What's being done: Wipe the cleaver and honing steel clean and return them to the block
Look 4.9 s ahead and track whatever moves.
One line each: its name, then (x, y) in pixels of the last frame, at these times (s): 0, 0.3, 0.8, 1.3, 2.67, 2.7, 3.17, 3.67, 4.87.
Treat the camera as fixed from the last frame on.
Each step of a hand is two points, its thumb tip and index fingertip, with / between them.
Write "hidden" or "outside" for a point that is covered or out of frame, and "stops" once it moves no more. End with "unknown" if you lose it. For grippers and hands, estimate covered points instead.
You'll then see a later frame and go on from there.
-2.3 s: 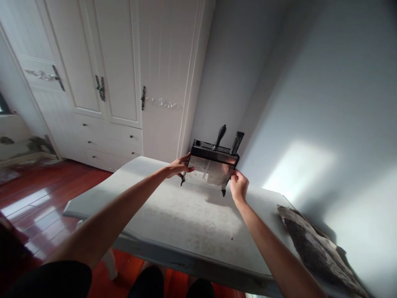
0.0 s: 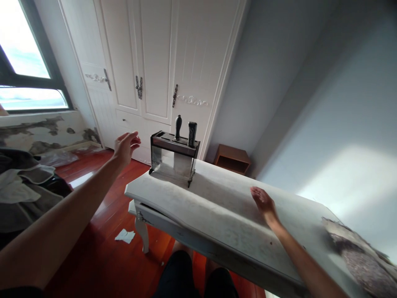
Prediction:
mottled grey-brown cloth: (360, 257) (360, 257) (373, 270) (317, 241) (223, 200) (223, 199) (222, 193) (222, 193) (218, 198)
left hand: (139, 133)/(136, 139) (209, 155)/(197, 161) (263, 215)/(251, 215) (254, 211)/(245, 214) (222, 216)/(225, 208) (220, 210)/(222, 206) (219, 183)/(216, 188) (242, 204)/(240, 198) (192, 137)/(187, 129)
right hand: (252, 192)/(252, 189) (294, 206)/(293, 200) (337, 235)/(353, 233) (294, 212)/(304, 217) (230, 191)/(226, 188) (230, 191)/(226, 188) (232, 190)/(227, 189) (236, 189)/(233, 191) (227, 196)/(220, 187)

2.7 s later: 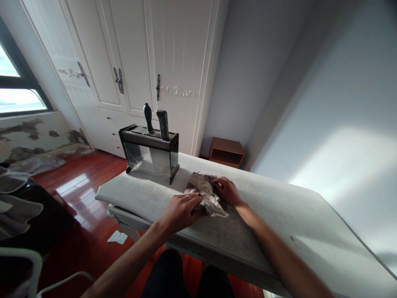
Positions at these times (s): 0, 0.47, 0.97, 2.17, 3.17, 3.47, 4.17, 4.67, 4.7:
black-handled cleaver: (164, 145) (164, 145) (164, 145) (164, 145) (161, 143) (161, 143) (161, 143) (161, 137) (161, 136)
left hand: (201, 207)/(203, 202) (198, 178)/(196, 184) (226, 199)/(225, 192) (162, 128)/(155, 120) (170, 134)/(165, 127) (171, 131)/(166, 128) (171, 126)/(166, 124) (171, 119)/(166, 115) (171, 118)/(166, 114)
right hand: (216, 184)/(212, 182) (218, 184)/(213, 183) (222, 183)/(220, 185) (210, 191)/(205, 182) stops

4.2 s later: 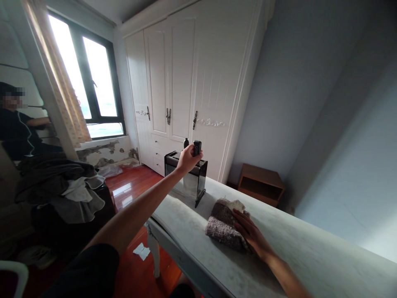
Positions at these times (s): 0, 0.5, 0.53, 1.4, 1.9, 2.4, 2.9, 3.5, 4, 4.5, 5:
black-handled cleaver: (194, 168) (194, 164) (194, 163) (193, 142) (198, 131) (225, 147) (220, 182) (222, 211) (232, 215) (234, 215) (253, 212)
mottled grey-brown cloth: (226, 225) (226, 225) (226, 225) (226, 225) (226, 225) (228, 223) (230, 225) (235, 233) (245, 234) (245, 233) (264, 232)
left hand: (203, 155)/(199, 153) (204, 150)/(200, 146) (204, 149)/(200, 146) (206, 125)/(200, 120) (212, 106)/(206, 99) (236, 143)/(227, 132) (212, 170)/(207, 176) (204, 209)/(201, 220) (224, 230)/(222, 224) (222, 244)/(224, 232) (240, 243)/(242, 231)
right hand: (235, 224)/(231, 213) (235, 224)/(230, 212) (235, 224)/(230, 212) (235, 224)/(230, 212) (235, 224)/(230, 212) (236, 234)/(242, 215) (239, 235)/(243, 219) (246, 228)/(250, 231) (256, 221)/(256, 222) (261, 219)/(261, 219) (279, 216)/(276, 214)

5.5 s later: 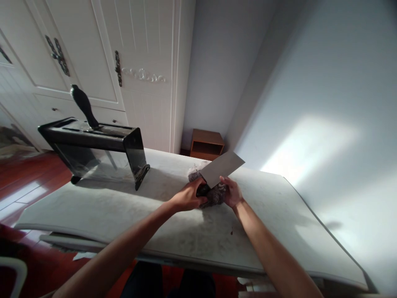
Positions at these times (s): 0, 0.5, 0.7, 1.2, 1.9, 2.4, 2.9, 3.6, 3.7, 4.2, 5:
black-handled cleaver: (218, 171) (217, 170) (209, 165) (203, 157) (218, 157) (205, 169) (211, 172) (210, 170) (209, 170) (211, 173) (207, 167)
mottled grey-brown cloth: (213, 191) (211, 191) (210, 187) (221, 177) (223, 180) (226, 178) (236, 177) (230, 177) (233, 176) (233, 177) (229, 178)
left hand: (206, 199)/(207, 187) (208, 193)/(202, 184) (205, 187)/(199, 180) (201, 184)/(195, 179) (198, 190)/(196, 183) (197, 191)/(197, 187) (197, 193)/(199, 186) (194, 190)/(195, 185) (194, 190)/(195, 184) (192, 192)/(194, 187) (193, 189)/(193, 183)
right hand: (220, 177)/(214, 176) (217, 183)/(212, 175) (217, 182)/(210, 173) (231, 172)/(234, 168) (202, 187)/(194, 171) (203, 180)/(203, 163) (220, 169)/(231, 156) (244, 162)/(236, 162) (247, 161)/(237, 161) (249, 161)/(233, 158) (243, 162)/(231, 159)

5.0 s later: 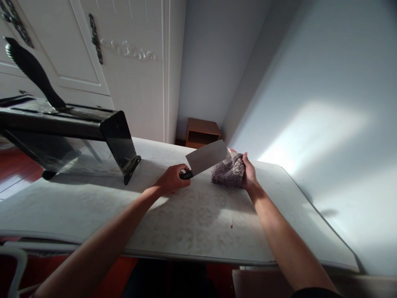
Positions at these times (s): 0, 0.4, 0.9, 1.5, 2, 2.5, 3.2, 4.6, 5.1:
black-handled cleaver: (205, 158) (208, 155) (213, 150) (215, 153) (209, 151) (211, 151) (218, 156) (210, 148) (203, 148)
mottled grey-brown cloth: (229, 170) (216, 178) (211, 190) (213, 191) (213, 186) (211, 189) (209, 194) (211, 190) (208, 186)
left hand: (190, 182)/(189, 175) (195, 182)/(194, 181) (199, 184)/(197, 179) (199, 184)/(198, 177) (199, 180)/(195, 176) (200, 182)/(196, 174) (198, 185)/(198, 176) (201, 176)/(198, 174) (188, 161)/(197, 177)
right hand: (245, 152)/(230, 149) (227, 159)/(223, 161) (207, 174)/(206, 169) (207, 174)/(209, 172) (218, 163)/(219, 164) (213, 167)/(213, 167) (202, 178)/(204, 174) (215, 166)/(214, 169) (217, 166)/(216, 169)

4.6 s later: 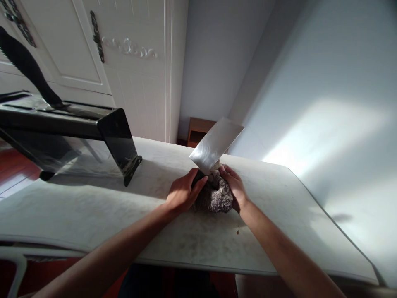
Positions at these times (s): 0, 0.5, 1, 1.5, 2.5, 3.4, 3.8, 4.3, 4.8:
black-handled cleaver: (214, 147) (207, 148) (218, 150) (219, 150) (205, 145) (221, 148) (218, 147) (207, 142) (197, 139)
left hand: (205, 178)/(202, 175) (192, 162)/(201, 178) (193, 163)/(199, 189) (194, 164)/(193, 194) (197, 169)/(192, 183) (193, 164)/(197, 190) (189, 160)/(196, 188) (185, 155)/(192, 182) (184, 153)/(186, 177)
right hand: (220, 167)/(219, 170) (222, 167)/(221, 170) (210, 181)/(211, 175) (211, 183)/(207, 177) (216, 171)/(214, 167) (231, 161)/(211, 165) (231, 162)/(213, 168) (233, 162)/(212, 165) (223, 167)/(220, 160)

